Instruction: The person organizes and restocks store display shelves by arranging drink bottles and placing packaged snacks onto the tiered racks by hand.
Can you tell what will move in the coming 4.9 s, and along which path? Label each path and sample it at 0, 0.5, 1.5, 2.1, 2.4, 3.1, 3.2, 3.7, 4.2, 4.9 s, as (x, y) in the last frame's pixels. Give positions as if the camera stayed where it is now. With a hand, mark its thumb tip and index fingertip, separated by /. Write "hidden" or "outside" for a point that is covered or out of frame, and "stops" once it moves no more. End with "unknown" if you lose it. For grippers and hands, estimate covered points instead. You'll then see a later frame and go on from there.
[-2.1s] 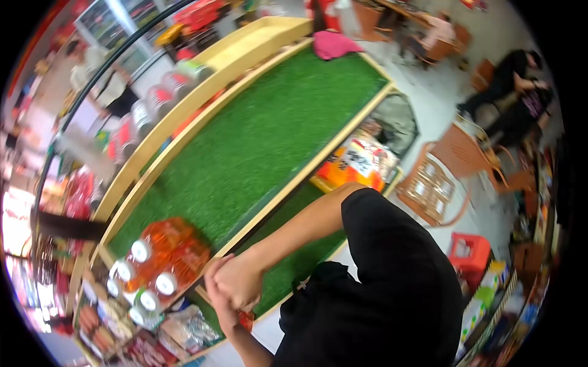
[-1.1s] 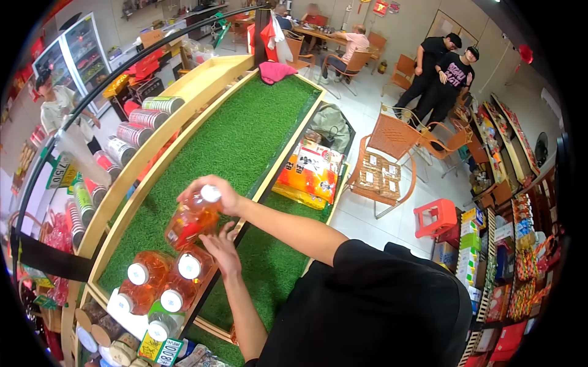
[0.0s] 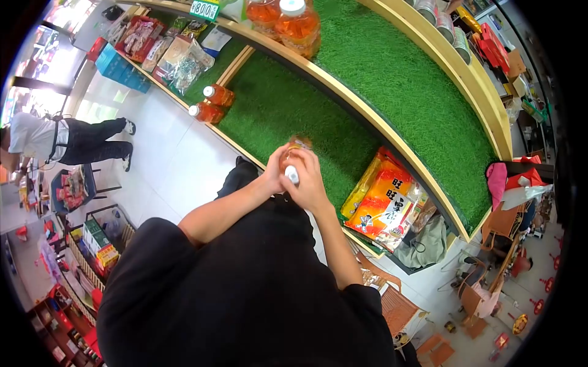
orange tea bottle with white cap: (294, 160) (232, 138) (217, 124) stops
orange tea bottle with white cap: (299, 28) (299, 28) (299, 28) (299, 28) (299, 28) (336, 114) (342, 150) (292, 169) (235, 107) (228, 106)
left hand: (288, 146)/(304, 151) (230, 129)/(239, 129) (207, 115)/(219, 118) (283, 132)/(284, 129) (295, 74)/(279, 53) (321, 133)/(334, 84) (324, 168)/(341, 125) (285, 183)/(285, 160) (233, 114)/(235, 108) (237, 117)/(237, 115)
right hand: (286, 178)/(289, 163) (221, 140)/(225, 127) (274, 141)/(274, 140) (393, 229)/(394, 226) (388, 128)/(398, 119) (305, 111)/(338, 110) (325, 141)/(348, 142) (281, 163)/(292, 161) (222, 105)/(231, 98) (246, 108)/(253, 97)

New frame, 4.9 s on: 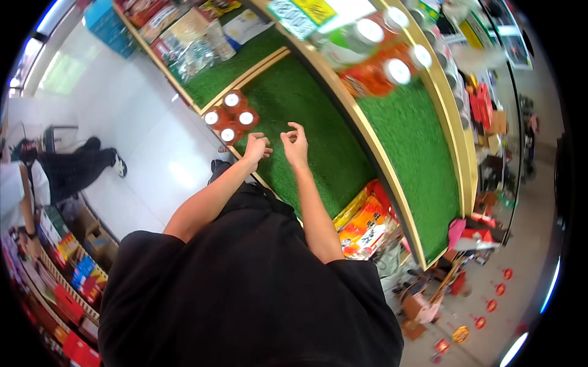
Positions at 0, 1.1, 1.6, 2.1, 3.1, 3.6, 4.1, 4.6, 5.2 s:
orange tea bottle with white cap: (404, 57) (405, 122) (346, 210) (272, 173) (245, 148) stops
orange tea bottle with white cap: (372, 78) (372, 78) (372, 78) (372, 78) (372, 78) (376, 79) (383, 179) (286, 153) (265, 137)
left hand: (267, 142)/(262, 136) (399, 140)/(400, 137) (342, 187)/(355, 202) (265, 167)/(280, 170) (233, 160)/(246, 168) (322, 101)/(343, 112) (338, 170)/(368, 177) (276, 151)/(292, 154) (256, 143)/(264, 145)
right hand: (281, 136)/(289, 125) (407, 133)/(421, 139) (341, 228)/(354, 231) (272, 178)/(282, 175) (267, 164)/(276, 148) (387, 79)/(409, 76) (376, 205)/(398, 206) (289, 151)/(301, 150) (260, 138)/(272, 136)

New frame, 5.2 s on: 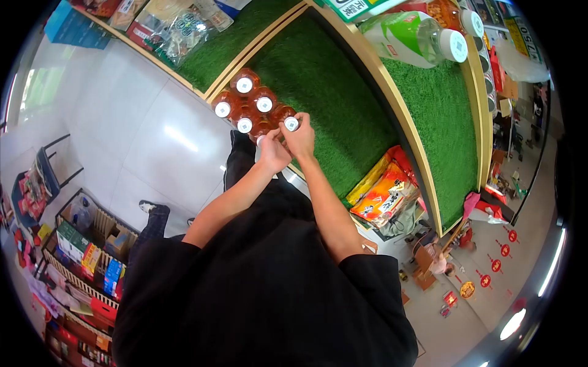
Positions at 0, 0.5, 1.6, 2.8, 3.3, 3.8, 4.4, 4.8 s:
orange tea bottle with white cap: (446, 16) (446, 16) (446, 16) (446, 16) (439, 17) (447, 68) (454, 150) (348, 184)
left hand: (279, 130)/(287, 130) (285, 129)/(294, 133) (289, 132)/(298, 110) (292, 128)/(292, 110) (430, 117)/(437, 68) (430, 107)/(441, 63) (422, 192)/(441, 158) (355, 207)/(351, 189)
right hand: (283, 125)/(296, 120) (299, 173)/(304, 167) (319, 213)/(317, 211) (419, 118)/(418, 112) (462, 20)/(456, 11) (474, 92)/(480, 91) (487, 180)/(488, 178) (352, 211)/(358, 207)

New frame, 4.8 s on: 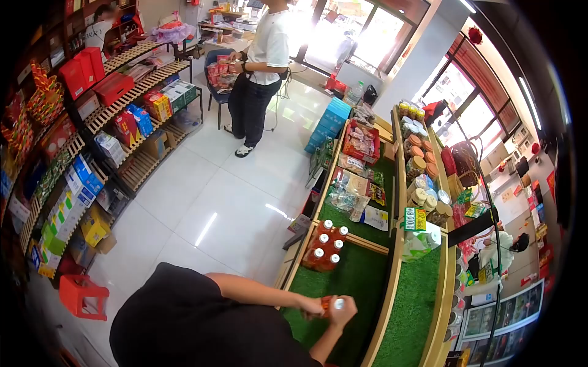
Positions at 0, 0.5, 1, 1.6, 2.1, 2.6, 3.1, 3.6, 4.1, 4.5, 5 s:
orange tea bottle with white cap: (331, 306) (276, 304) (297, 290) (310, 272) (310, 272) (310, 267) (306, 272) (306, 272) (310, 269) (309, 274) (303, 278)
left hand: (322, 317)/(326, 313) (276, 300)/(275, 302) (295, 287)/(298, 282) (312, 274)/(315, 267) (314, 281)/(315, 274) (306, 280)/(312, 271) (285, 310)/(295, 304) (276, 298)/(281, 291) (295, 273)/(301, 264) (312, 277)/(320, 269) (311, 277)/(312, 265)
right hand: (337, 297)/(341, 299) (274, 296)/(282, 298) (301, 284)/(307, 287) (312, 267)/(318, 268) (309, 268)/(317, 268) (307, 270)/(313, 263) (288, 301)/(292, 300) (275, 289)/(280, 290) (316, 260)/(318, 256) (434, 253)/(435, 252) (427, 239)/(439, 238)

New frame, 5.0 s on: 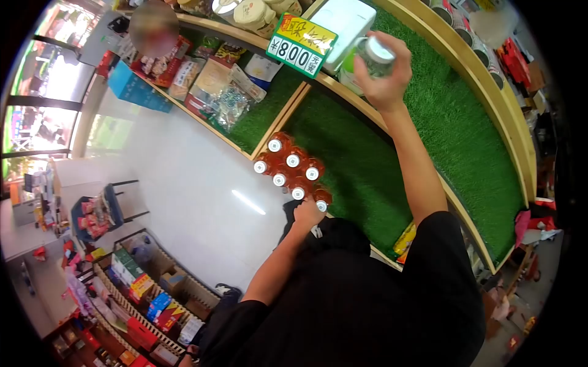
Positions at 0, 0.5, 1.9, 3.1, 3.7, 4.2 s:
clear bottle with green label: (366, 64) (368, 63) (352, 215) (331, 181) stops
left hand: (325, 209)/(310, 197) (323, 210)/(319, 194) (351, 223)/(358, 223) (329, 193)/(340, 192) (396, 248)/(396, 249) (415, 253)/(409, 247)
right hand: (360, 57)/(378, 36) (361, 58)/(383, 36) (361, 234)/(369, 227) (339, 203)/(343, 186) (397, 255)/(398, 249) (427, 272)/(432, 272)

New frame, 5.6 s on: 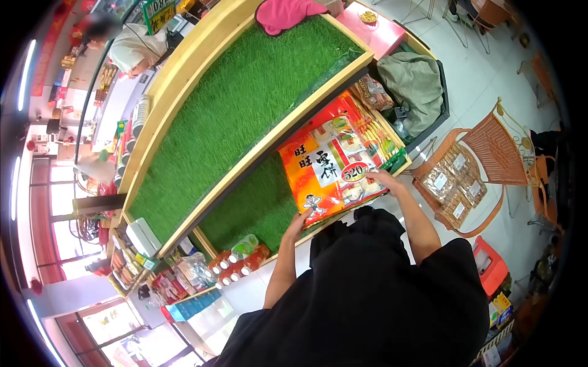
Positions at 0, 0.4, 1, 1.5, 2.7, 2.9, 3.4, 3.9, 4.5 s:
orange bag of rice crackers: (333, 167) (315, 184) (285, 222) (287, 225) (340, 146) (341, 137) stops
left hand: (313, 209)/(314, 210) (293, 220)/(299, 217) (258, 244)/(271, 246) (259, 246)/(267, 248) (336, 198)/(329, 196) (333, 198)/(323, 197) (390, 186)/(384, 187) (438, 180)/(433, 182) (454, 205)/(445, 195)
right hand: (367, 174)/(365, 177) (352, 193)/(349, 197) (310, 232)/(312, 231) (322, 240)/(325, 237) (435, 285)/(433, 285) (424, 284)/(421, 285) (456, 239)/(454, 238) (455, 234)/(457, 233) (460, 218)/(463, 220)

